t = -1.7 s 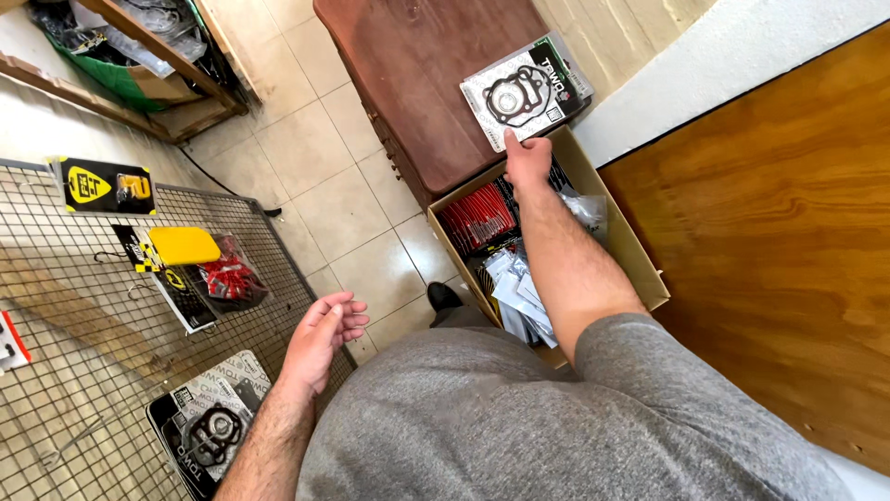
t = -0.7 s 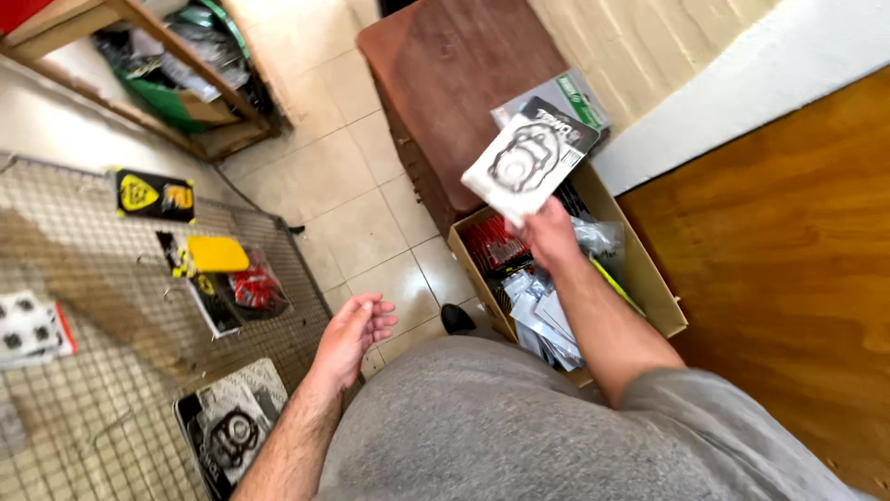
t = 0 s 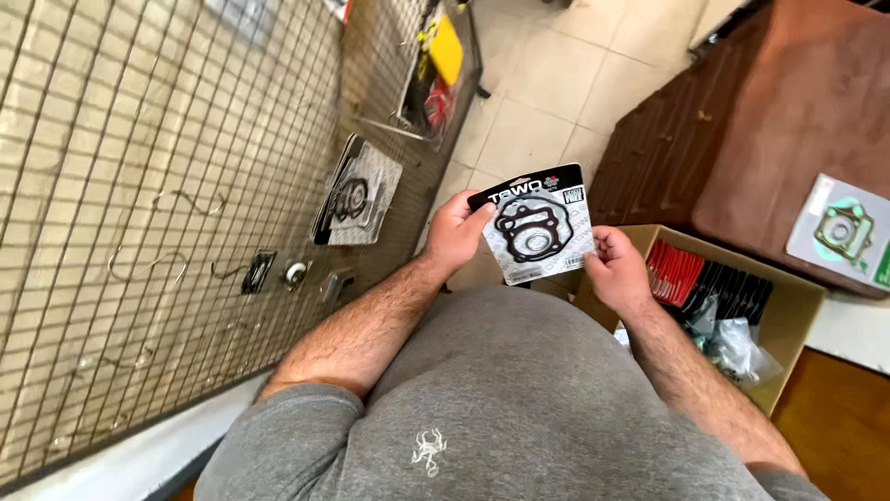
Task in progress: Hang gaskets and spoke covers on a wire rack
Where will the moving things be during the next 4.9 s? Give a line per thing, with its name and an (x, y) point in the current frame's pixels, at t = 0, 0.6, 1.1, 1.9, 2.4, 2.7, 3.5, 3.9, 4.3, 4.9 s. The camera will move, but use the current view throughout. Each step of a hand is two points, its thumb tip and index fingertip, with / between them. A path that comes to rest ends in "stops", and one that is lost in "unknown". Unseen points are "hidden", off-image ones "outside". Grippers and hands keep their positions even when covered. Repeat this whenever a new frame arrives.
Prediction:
black TOWO gasket pack: (535, 225) (429, 235) (434, 233) (353, 190) stops
green and grey gasket pack: (843, 231) (843, 231) (843, 231) (843, 231) (843, 231) (843, 231) (823, 223) (648, 223) (521, 259) (446, 243)
left hand: (490, 205)/(492, 197) (392, 238)/(392, 235) (399, 241)/(398, 234) (337, 230)/(341, 233) (473, 236)/(474, 235) (578, 237)/(580, 230) (600, 238)/(600, 238) (596, 234)/(599, 213) (468, 241)/(473, 232) (384, 246)/(387, 239)
right hand: (585, 257)/(584, 229) (437, 232)/(424, 182) (433, 230)/(418, 180) (406, 226)/(380, 183) (662, 279)/(671, 269) (796, 238)/(842, 242) (806, 267)/(800, 265) (672, 300)/(673, 294) (556, 309)/(555, 304) (497, 298)/(506, 270)

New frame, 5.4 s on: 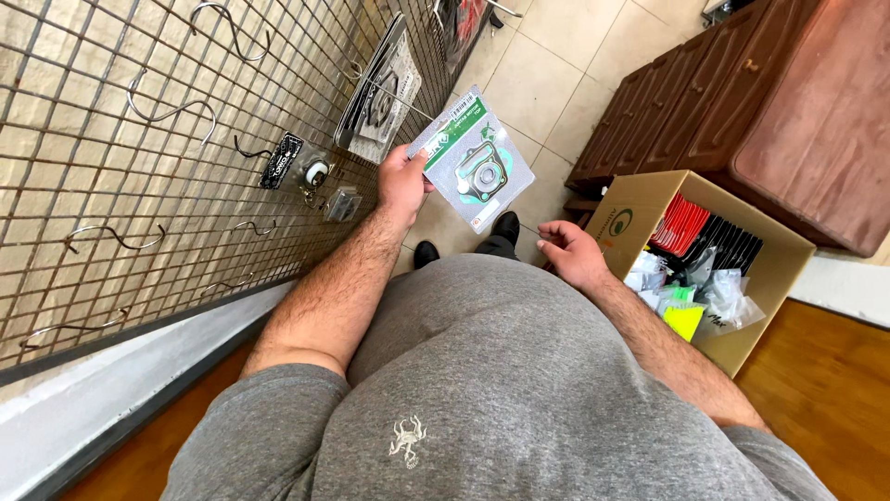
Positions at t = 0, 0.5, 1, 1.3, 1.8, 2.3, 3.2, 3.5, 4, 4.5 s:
green and grey gasket pack: (473, 161) (456, 150) (396, 102) (387, 92) (394, 69) (390, 95) (390, 95) (390, 95) hidden hidden
yellow spoke cover pack: (681, 321) (681, 321) (681, 321) (681, 321) (681, 321) (681, 321) (681, 321) (681, 321) (681, 321) (697, 334)
left hand: (421, 151)/(421, 147) (409, 151)/(407, 144) (366, 116)/(359, 115) (373, 120)/(376, 134) (385, 90)/(373, 77) (439, 178)/(436, 162) (560, 210)/(561, 206) (646, 218)/(647, 216) (722, 269)/(720, 265) (722, 283)/(733, 278)
right hand: (542, 244)/(543, 227) (550, 241)/(548, 226) (559, 244)/(558, 229) (559, 242)/(558, 227) (571, 264)/(574, 248) (585, 293)/(591, 280) (608, 361)/(613, 353) (624, 356)/(629, 350) (662, 361)/(655, 363) (682, 375)/(683, 371)

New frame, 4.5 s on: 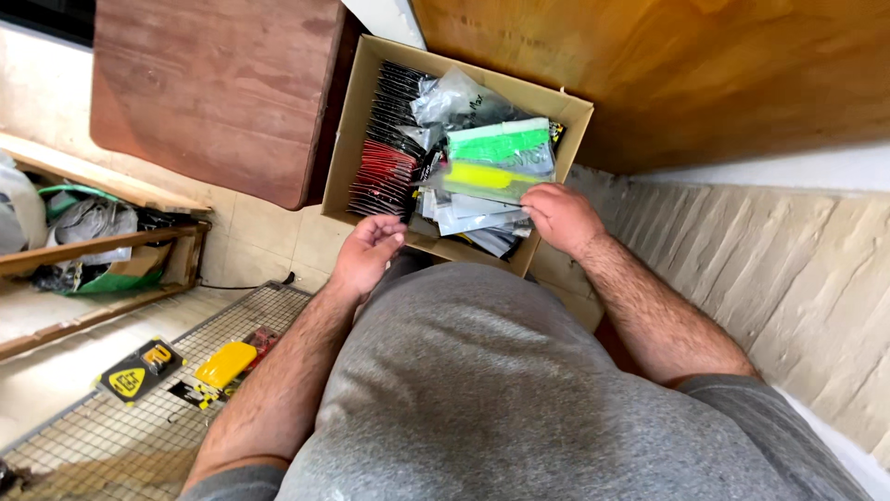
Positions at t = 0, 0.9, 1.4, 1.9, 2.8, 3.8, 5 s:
yellow spoke cover pack: (484, 180) (272, 189) (293, 45) (288, 43) outside outside outside
green spoke cover pack: (499, 146) (499, 146) (499, 146) (499, 146) (499, 146) (496, 160) (227, 46)
left hand: (400, 237)/(396, 217) (259, 177)/(256, 155) (254, 63)/(249, 56) (247, 49)/(211, 21) (209, 6)/(198, 9) (379, 206)/(386, 192) (203, 53)/(205, 43)
right hand: (525, 211)/(523, 206) (288, 188)/(285, 186) (378, 272)/(386, 252) (451, 299)/(460, 281) (473, 286)/(480, 270) (502, 208)/(501, 210) (375, 205)/(377, 193)

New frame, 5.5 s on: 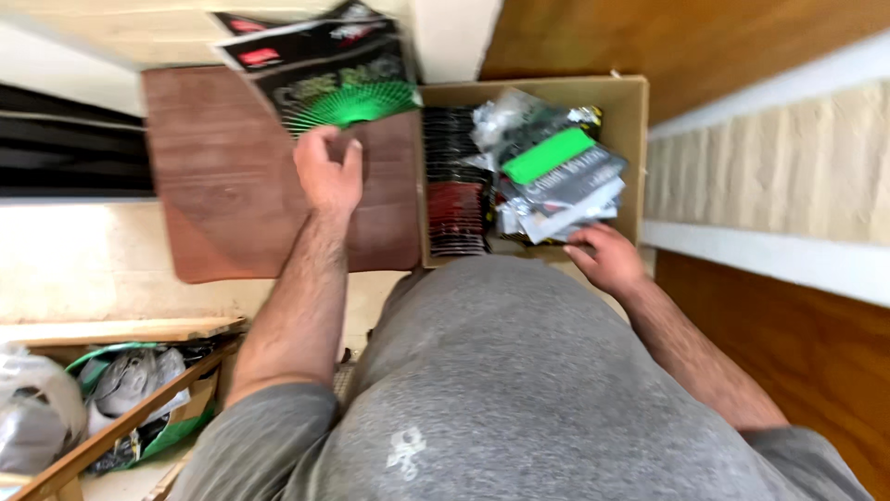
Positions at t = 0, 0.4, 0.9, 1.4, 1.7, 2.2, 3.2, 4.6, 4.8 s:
green spoke cover pack: (327, 81) (332, 53) (332, 53) (332, 53) (332, 53) (332, 53) (332, 53) hidden hidden
green spoke cover pack with round logo: (562, 168) (562, 168) (544, 190) (500, 200) (395, 141) (338, 86) (308, 38) stops
pink spoke cover pack: hidden hidden (556, 168) (556, 168) (556, 168) (556, 168) (559, 169) (315, 83) (315, 83)
left hand: (355, 143)/(336, 134) (394, 146)/(373, 111) (492, 215)/(495, 182) (461, 205)/(460, 194) (340, 162)/(342, 148) (280, 112)/(248, 108) (464, 219)/(460, 195) (381, 189)/(367, 169) (393, 180)/(372, 139)
right hand: (566, 248)/(568, 241) (570, 239)/(572, 219) (574, 197)/(564, 194) (548, 214)/(547, 201) (559, 220)/(560, 213) (566, 252)/(567, 241) (566, 199)/(570, 194) (551, 247)/(552, 238) (570, 248)/(571, 239)

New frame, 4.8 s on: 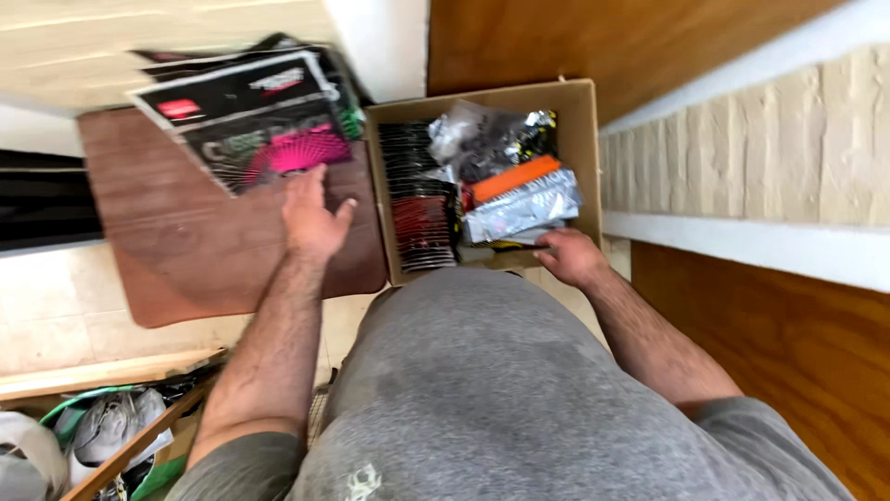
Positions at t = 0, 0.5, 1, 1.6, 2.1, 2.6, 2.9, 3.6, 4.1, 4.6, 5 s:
orange spoke cover pack with round logo: (517, 191) (517, 191) (520, 183) (433, 233) (317, 200) (272, 161) (256, 127) stops
orange spoke cover pack: hidden hidden hidden hidden hidden (516, 192) (516, 192) (516, 192) (518, 182) (505, 195) (389, 248)
left hand: (349, 205)/(323, 167) (394, 232)/(385, 209) (455, 246)/(456, 223) (406, 252)/(377, 204) (269, 230)/(265, 227) (299, 234)/(283, 222) (325, 234)/(304, 196) (409, 263)/(399, 239) (448, 252)/(440, 231) (424, 251)/(419, 230) (372, 259)/(370, 236)
right hand: (537, 255)/(537, 245) (546, 221)/(534, 194) (541, 188)/(545, 185) (473, 249)/(473, 249) (425, 265)/(422, 245) (477, 277)/(472, 266) (531, 284)/(533, 274) (539, 214)/(523, 192) (534, 199)/(531, 192) (534, 193)/(538, 193) (447, 244)/(445, 237)

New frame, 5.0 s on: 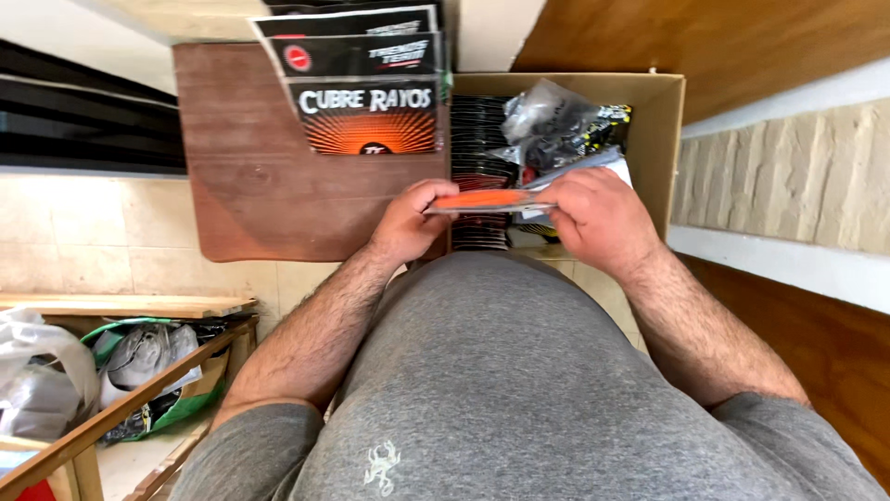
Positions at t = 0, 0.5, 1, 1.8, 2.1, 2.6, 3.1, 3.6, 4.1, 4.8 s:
orange spoke cover pack: (489, 202) (378, 144) (380, 109) (376, 88) stops
red spoke cover pack: (591, 170) (591, 170) (591, 170) (583, 179) (557, 171) (459, 246) (376, 147) (378, 140) (377, 121) (377, 121)
reddish-pink spoke cover pack with round logo: hidden hidden hidden (567, 211) (567, 211) (567, 211) (567, 211) (567, 211) (567, 211) (580, 197)
left hand: (456, 216)/(460, 192) (338, 160)/(330, 148) (409, 207)/(397, 171) (456, 228)/(450, 204) (482, 220)/(468, 169) (409, 227)/(408, 225) (325, 167)/(314, 160) (405, 214)/(398, 178) (404, 211)/(397, 174) (458, 230)/(459, 210)
right hand: (543, 209)/(542, 201) (511, 210)/(512, 189) (580, 254)/(585, 248) (588, 187)/(583, 175) (592, 188)/(586, 194) (518, 221)/(516, 224) (541, 238)/(540, 225) (570, 267)/(569, 258) (580, 246)/(596, 222) (614, 198)/(617, 196)

